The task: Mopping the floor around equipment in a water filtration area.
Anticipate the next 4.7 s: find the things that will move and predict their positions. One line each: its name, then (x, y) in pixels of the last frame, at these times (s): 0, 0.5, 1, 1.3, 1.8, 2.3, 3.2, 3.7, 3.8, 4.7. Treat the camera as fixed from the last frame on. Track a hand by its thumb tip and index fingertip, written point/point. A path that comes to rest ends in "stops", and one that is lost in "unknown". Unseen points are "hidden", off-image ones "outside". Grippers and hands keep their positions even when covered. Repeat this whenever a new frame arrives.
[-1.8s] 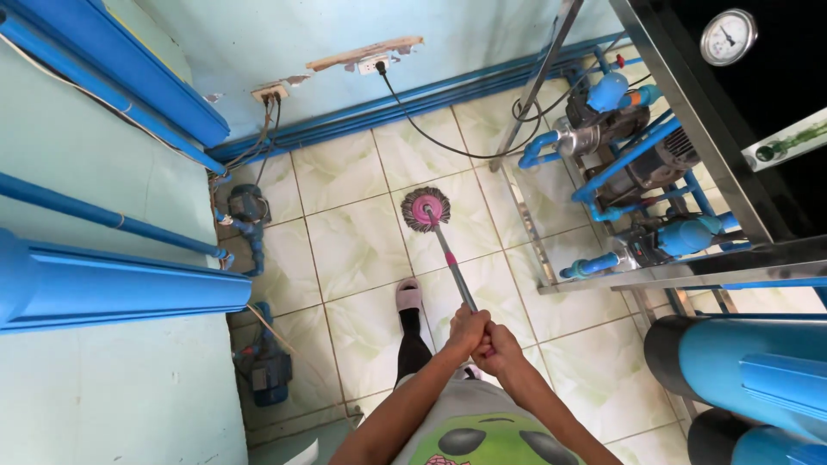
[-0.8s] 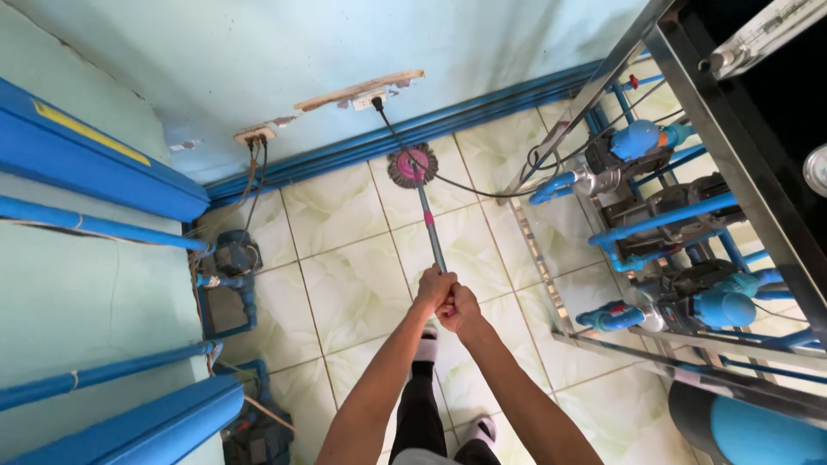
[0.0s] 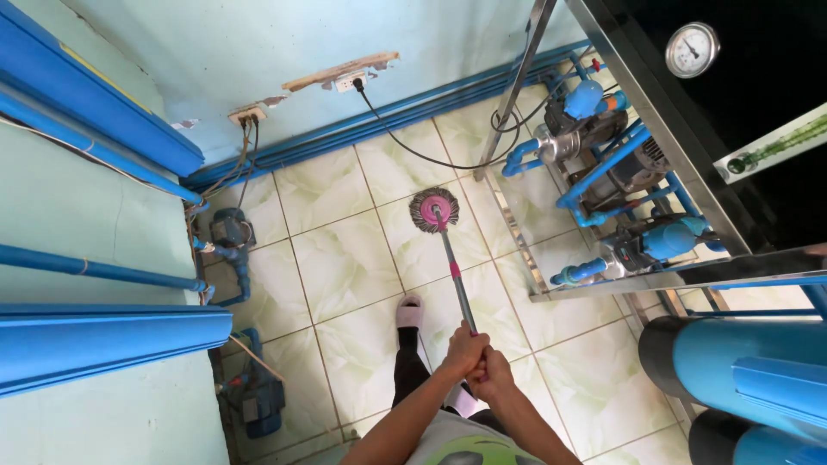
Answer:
pink spin mop with grey handle: (454, 266) (457, 221) (463, 215) (464, 231) (470, 230) (516, 329) (507, 304) (506, 332) (512, 322) (519, 376)
left hand: (485, 333)/(472, 330) (489, 292)/(470, 281) (486, 287)/(468, 275) (487, 308)/(467, 289) (491, 302)/(475, 291) (548, 414)/(526, 397) (516, 388)/(502, 374) (517, 415)/(503, 403) (525, 401)/(510, 392) outside/(535, 447)
right hand: (480, 343)/(480, 347) (487, 304)/(487, 310) (485, 300)/(483, 308) (486, 321)/(483, 330) (486, 310)/(486, 317) (541, 419)/(543, 430) (505, 389)/(502, 397) (504, 411)/(501, 420) (510, 401)/(509, 406) outside

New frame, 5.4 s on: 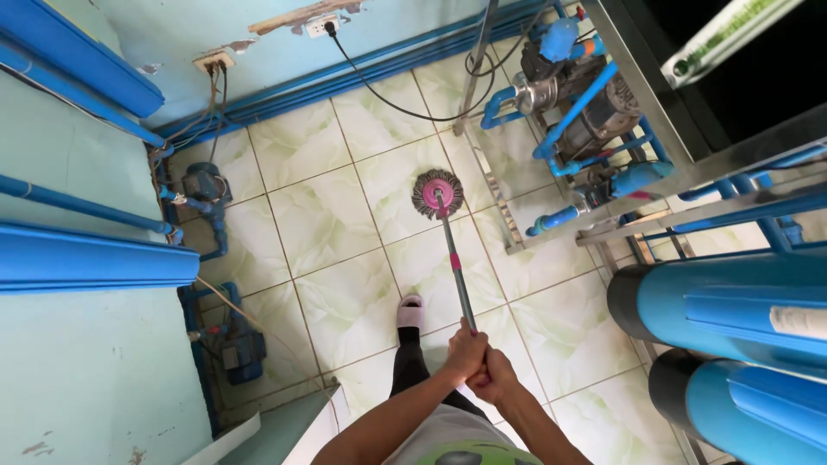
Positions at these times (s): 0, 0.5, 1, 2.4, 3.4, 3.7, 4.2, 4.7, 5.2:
pink spin mop with grey handle: (455, 260) (443, 177) (443, 246) (377, 205) (372, 280) (321, 233) (302, 235) (283, 226) (263, 232)
left hand: (480, 330)/(471, 324) (469, 228)/(460, 227) (479, 293)/(488, 301) (418, 243)/(432, 255) (423, 297)/(436, 301) (374, 256)/(388, 257) (352, 264)/(367, 265) (339, 252)/(349, 252) (324, 253)/(327, 251)
right hand: (477, 338)/(477, 345) (466, 234)/(465, 240) (480, 320)/(474, 317) (413, 254)/(404, 252) (428, 319)/(416, 313) (366, 272)/(358, 265) (343, 272)/(337, 269) (327, 260)/(320, 261) (305, 261)/(300, 259)

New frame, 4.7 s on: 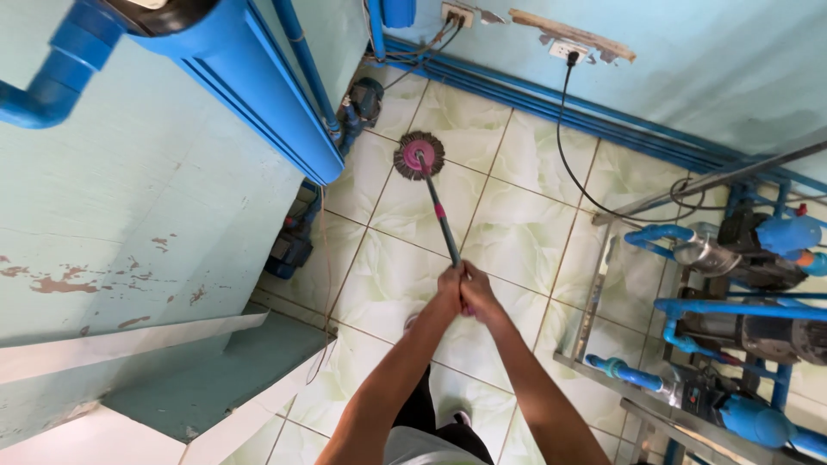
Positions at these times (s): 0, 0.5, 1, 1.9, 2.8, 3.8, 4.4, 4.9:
pink spin mop with grey handle: (439, 211) (420, 202) (397, 214) (384, 271) (373, 338) (393, 373) (404, 396) (398, 401)
left hand: (459, 263)/(465, 269) (447, 255)/(447, 253) (430, 264)/(429, 258) (426, 322)/(427, 316) (427, 372)/(435, 369) (463, 402)/(479, 406) (477, 422)/(495, 423) (473, 424)/(489, 417)
right hand: (460, 273)/(451, 266) (444, 259)/(437, 252) (429, 270)/(421, 265) (428, 339)/(419, 321) (428, 407)/(412, 402) (468, 444)/(451, 423) (491, 462)/(471, 439) (488, 458)/(468, 439)

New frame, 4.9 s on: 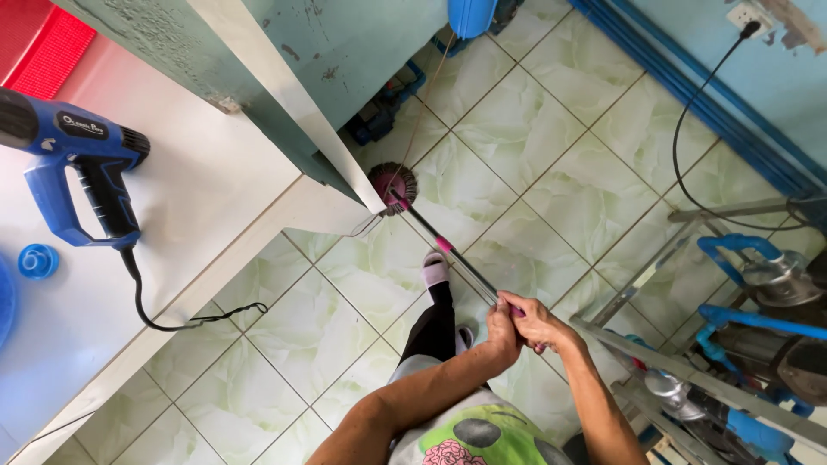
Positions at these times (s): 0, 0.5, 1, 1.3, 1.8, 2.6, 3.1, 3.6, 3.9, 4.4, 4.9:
pink spin mop with grey handle: (443, 244) (447, 236) (473, 221) (470, 214) (506, 211) (479, 176) (483, 209) (519, 343) (531, 360) (550, 296) (603, 306)
left hand: (498, 295)/(513, 298) (512, 287)/(540, 293) (558, 270)/(583, 280) (553, 260)/(568, 264) (582, 258)/(597, 264) (529, 250)/(530, 256) (510, 316)/(509, 294) (510, 422)/(502, 440) (514, 423)/(499, 444) (520, 326)/(500, 327) (547, 363)/(537, 363)
right hand: (513, 309)/(498, 292) (530, 305)/(510, 282) (573, 279)/(556, 263) (566, 273)/(546, 256) (600, 266)/(583, 254) (531, 252)/(532, 221) (515, 299)/(516, 273) (502, 453)/(516, 431) (499, 448)/(513, 430) (503, 326)/(497, 329) (535, 361)/(536, 366)

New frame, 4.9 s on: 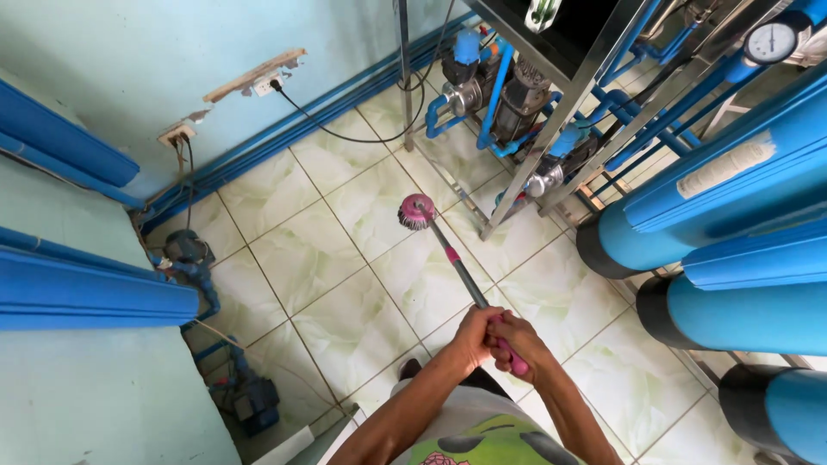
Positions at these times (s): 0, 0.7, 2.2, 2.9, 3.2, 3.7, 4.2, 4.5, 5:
pink spin mop with grey handle: (452, 256) (468, 178) (447, 150) (446, 135) (446, 156) (442, 131) (448, 163) (449, 148) (449, 144)
left hand: (498, 306)/(497, 314) (492, 238)/(495, 246) (464, 199)/(464, 196) (457, 186)/(459, 182) (458, 213)/(458, 209) (455, 176)/(452, 180) (461, 215)/(455, 212) (459, 199)/(456, 197) (456, 192)/(454, 191)
right hand: (489, 325)/(494, 324) (478, 251)/(480, 252) (464, 196)/(462, 193) (455, 186)/(457, 180) (458, 208)/(460, 203) (456, 182)/(454, 177) (464, 219)/(462, 213) (463, 205)/(462, 200) (459, 198)/(456, 194)

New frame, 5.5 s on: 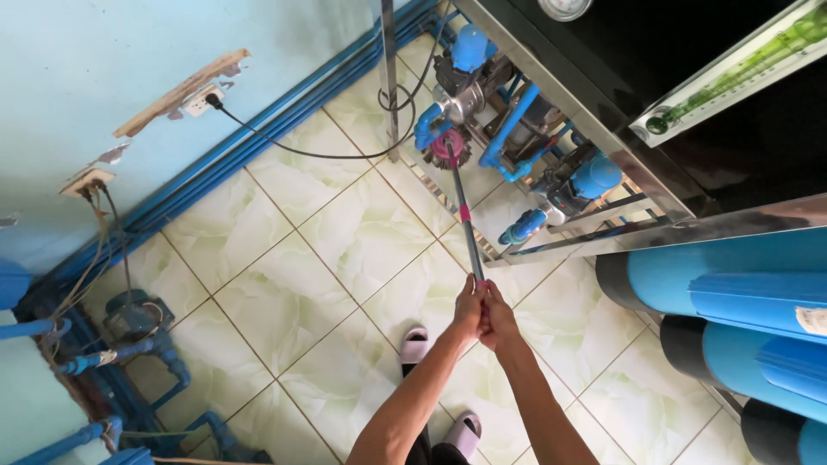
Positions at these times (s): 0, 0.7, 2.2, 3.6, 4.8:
pink spin mop with grey handle: (464, 213) (466, 212) (468, 224) (470, 206) (472, 239)
left hand: (481, 285)/(472, 275) (488, 286)/(479, 274) (466, 300)/(460, 288) (470, 281)/(464, 271) (490, 314)/(482, 303)
right hand: (488, 295)/(487, 281) (494, 293)/(490, 282) (469, 308)/(470, 295) (476, 289)/(473, 277) (501, 321)/(493, 309)

